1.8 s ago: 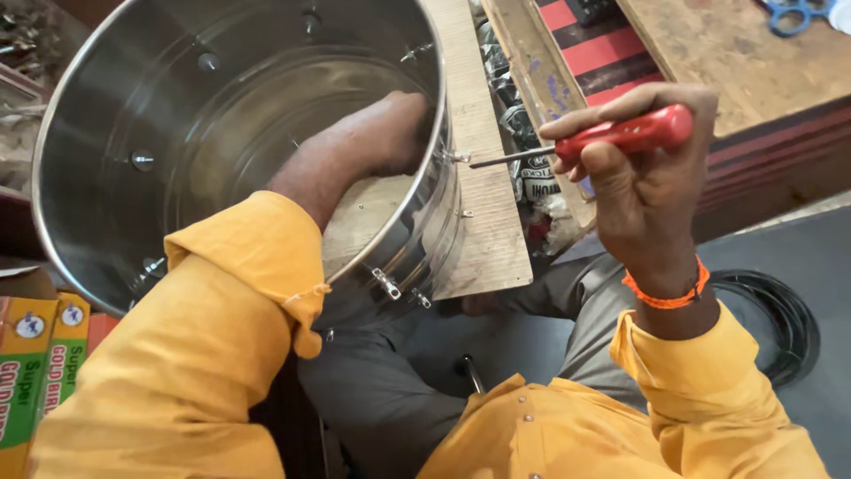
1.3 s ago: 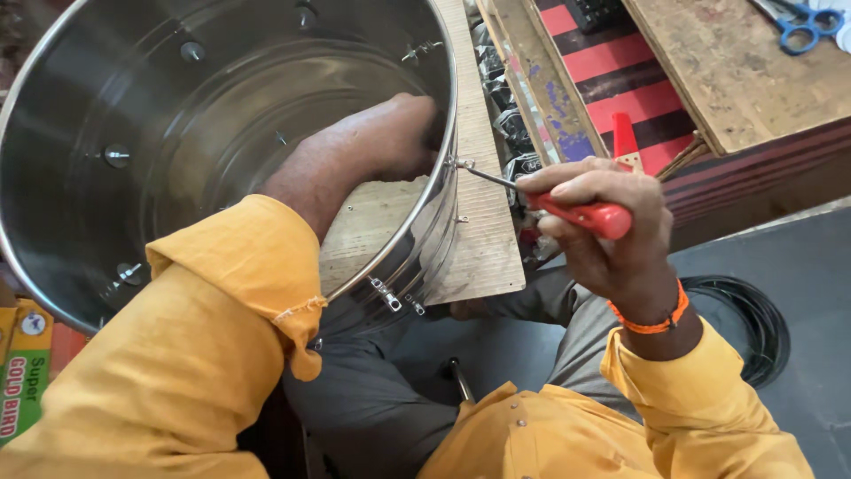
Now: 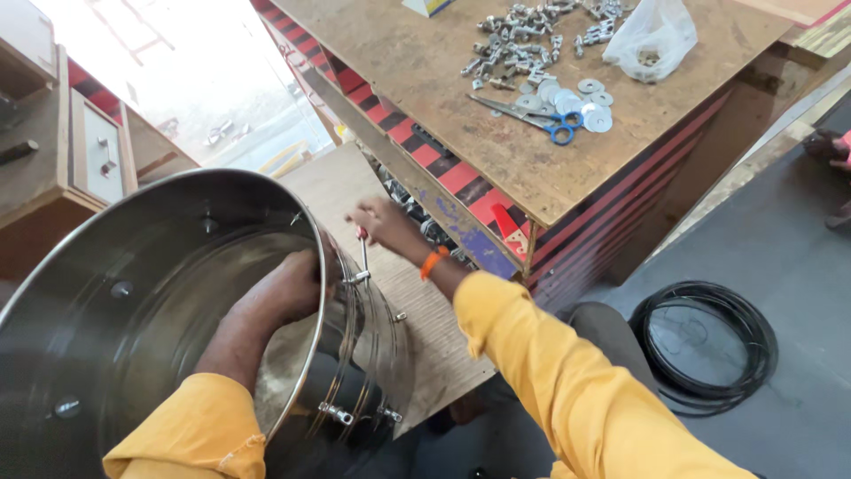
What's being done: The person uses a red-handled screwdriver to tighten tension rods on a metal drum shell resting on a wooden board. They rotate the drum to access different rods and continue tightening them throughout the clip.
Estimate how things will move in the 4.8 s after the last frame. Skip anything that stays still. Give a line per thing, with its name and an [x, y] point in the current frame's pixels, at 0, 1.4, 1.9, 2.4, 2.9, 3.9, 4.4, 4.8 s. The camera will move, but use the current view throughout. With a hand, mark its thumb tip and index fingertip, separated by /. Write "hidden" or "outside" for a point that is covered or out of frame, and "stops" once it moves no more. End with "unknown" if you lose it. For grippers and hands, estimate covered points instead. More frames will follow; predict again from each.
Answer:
steel drum shell: [199, 339] [186, 326] [194, 324] [201, 332] [196, 328] [197, 318] [194, 351] [171, 349]
red-handled screwdriver: [363, 242] [347, 319] [357, 236] [379, 286] [382, 354] [339, 204] [379, 279] [397, 336]
right hand: [352, 209]/[350, 216] [333, 330]/[337, 297] [349, 203]/[351, 212] [384, 294]/[386, 284] [394, 426]/[388, 368] [317, 170]/[317, 155] [384, 287]/[380, 279] [407, 373]/[405, 332]

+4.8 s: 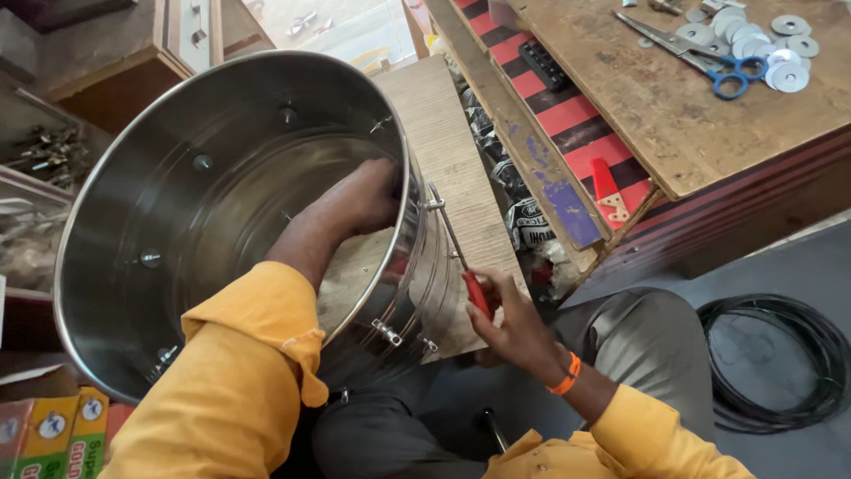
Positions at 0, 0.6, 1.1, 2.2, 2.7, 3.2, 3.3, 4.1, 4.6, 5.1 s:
steel drum shell: [253, 229] [245, 237] [258, 231] [264, 242] [265, 251] [260, 241] [257, 242] [246, 240] [247, 235] [252, 233]
red-handled screwdriver: [465, 269] [428, 183] [434, 146] [452, 249] [445, 245] [427, 149] [433, 142] [457, 227] [459, 262] [460, 266]
left hand: [409, 206]/[406, 195] [409, 203]/[408, 191] [399, 204]/[396, 191] [409, 197]/[403, 177] [407, 198]/[395, 172] [416, 204]/[407, 182] stops
right hand: [468, 308]/[476, 267] [420, 201]/[435, 181] [421, 122]/[422, 108] [452, 295]/[460, 255] [442, 301]/[442, 273] [415, 119]/[426, 115] [415, 87]/[420, 103] [462, 250]/[460, 243] [466, 304]/[465, 276] [465, 334]/[459, 308]

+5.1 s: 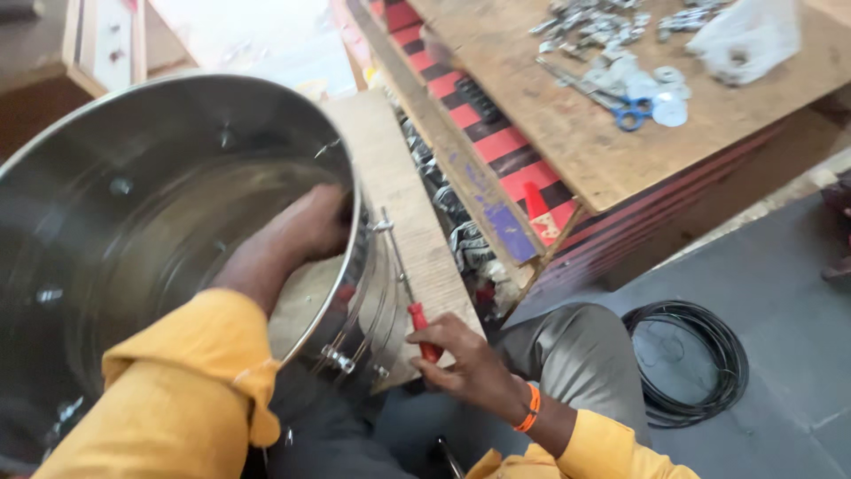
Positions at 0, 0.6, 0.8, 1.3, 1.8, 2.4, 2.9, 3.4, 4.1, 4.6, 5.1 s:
steel drum shell: [186, 266] [204, 255] [205, 257] [210, 252] [204, 249] [178, 265] [178, 260] [165, 261] [168, 265] [164, 261] [161, 268]
red-handled screwdriver: [411, 295] [413, 296] [410, 289] [379, 155] [382, 159] [384, 179] [391, 236] [393, 307] [395, 313] [364, 151] [403, 241]
left hand: [364, 229]/[359, 218] [355, 232]/[350, 226] [353, 233]/[346, 230] [360, 237]/[360, 222] [358, 239]/[357, 229] stops
right hand: [417, 364]/[411, 338] [406, 330]/[398, 314] [392, 296]/[390, 273] [359, 171]/[375, 117] [365, 126]/[369, 96] [370, 143]/[370, 123] [399, 215]/[386, 229] [393, 338]/[393, 349] [411, 359]/[385, 335] [342, 125]/[356, 95] [409, 235]/[401, 240]

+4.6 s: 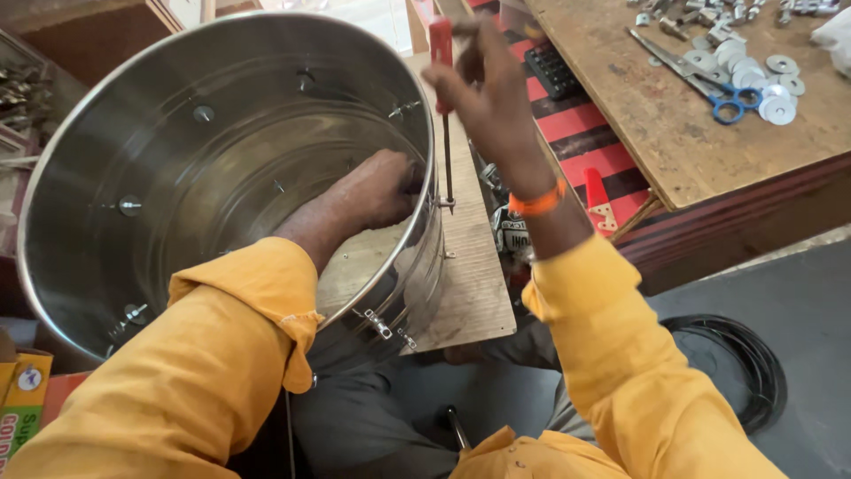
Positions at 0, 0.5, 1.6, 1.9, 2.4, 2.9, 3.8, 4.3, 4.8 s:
steel drum shell: [233, 197] [229, 204] [271, 197] [262, 198] [237, 213] [229, 193] [294, 179] [286, 176] [270, 191]
red-handled screwdriver: [444, 106] [454, 206] [465, 244] [458, 245] [439, 197] [419, 88] [430, 89] [441, 114] [446, 133]
left hand: [419, 201]/[424, 194] [418, 199]/[418, 191] [402, 160]/[401, 150] [400, 162]/[397, 153] [403, 170]/[398, 157] [407, 160]/[396, 149] [417, 183]/[411, 167] [413, 94]/[417, 122] [452, 132]/[436, 159]
right hand: [427, 75]/[445, 44] [462, 201]/[452, 206] [463, 326]/[462, 282] [463, 323]/[456, 290] [432, 201]/[442, 174] [406, 6]/[397, 3] outside/[407, 16] [451, 72]/[436, 61] [453, 118]/[440, 95]

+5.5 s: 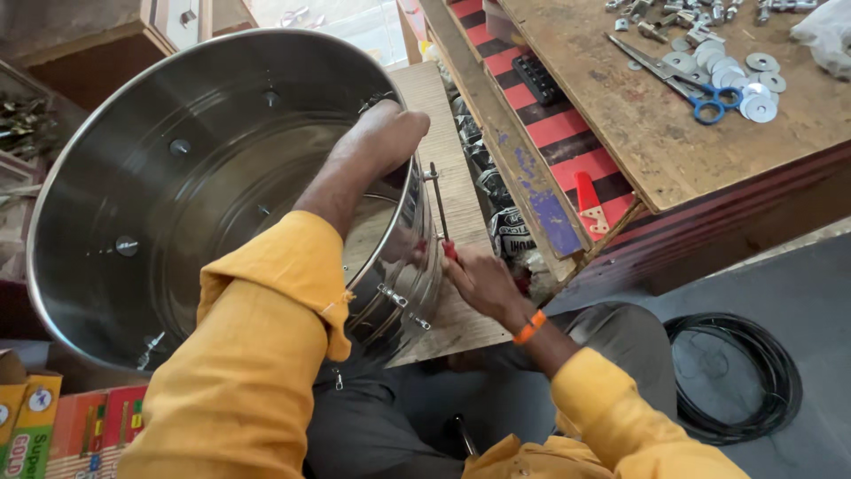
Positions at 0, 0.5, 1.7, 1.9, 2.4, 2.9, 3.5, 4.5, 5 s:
steel drum shell: [235, 209] [224, 209] [223, 213] [214, 208] [224, 209] [224, 208] [226, 209] [236, 221] [275, 230]
red-handled screwdriver: [444, 233] [447, 249] [444, 255] [444, 240] [413, 117] [415, 69] [409, 62] [648, 273] [645, 278]
left hand: [415, 122]/[405, 136] [418, 121]/[414, 129] [405, 92]/[408, 135] [400, 91]/[408, 132] [416, 123]/[409, 126] [404, 117]/[408, 121] [404, 115]/[401, 110] [352, 177]/[322, 151] [301, 357]/[245, 354]
right hand: [445, 262]/[454, 270] [457, 288]/[457, 321] [439, 268]/[430, 259] [421, 213]/[430, 208] [381, 94]/[403, 100] [381, 13]/[395, 39] [377, 24]/[389, 38] [672, 266]/[676, 266] [654, 289]/[676, 275]

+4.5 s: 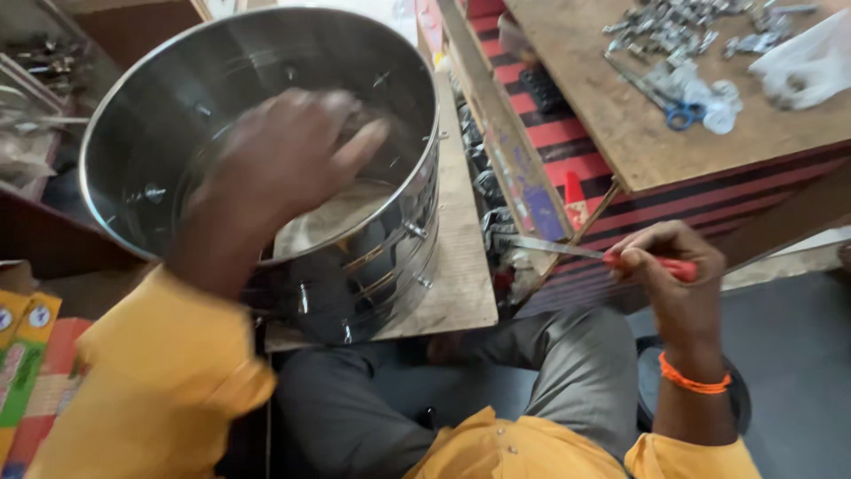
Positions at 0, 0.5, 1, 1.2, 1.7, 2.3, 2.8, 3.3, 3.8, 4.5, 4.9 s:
steel drum shell: [266, 173] [293, 193] [322, 195] [322, 195] [291, 173] [290, 170] [291, 178] [287, 184] [291, 181] [293, 179] [281, 186]
red-handled screwdriver: [605, 257] [600, 254] [593, 262] [591, 229] [528, 95] [480, 96] [450, 118] [449, 218] [475, 193] [449, 198] [454, 244]
left hand: [366, 148]/[343, 129] [302, 300]/[251, 294] [389, 197]/[365, 189] [408, 146]/[382, 139] [425, 175]/[421, 170] [427, 177]/[423, 173] [421, 180]/[418, 175] [427, 180]/[425, 173] [422, 178]/[419, 172] stops
right hand: [624, 250]/[627, 251] [607, 264]/[624, 252] [600, 259]/[613, 239] [599, 226]/[621, 186] [539, 69]/[564, 40] [479, 66]/[493, 60] [441, 87]/[452, 59] [460, 232]/[453, 234] [461, 212]/[491, 185] [459, 194]/[452, 201] [462, 283]/[457, 312]

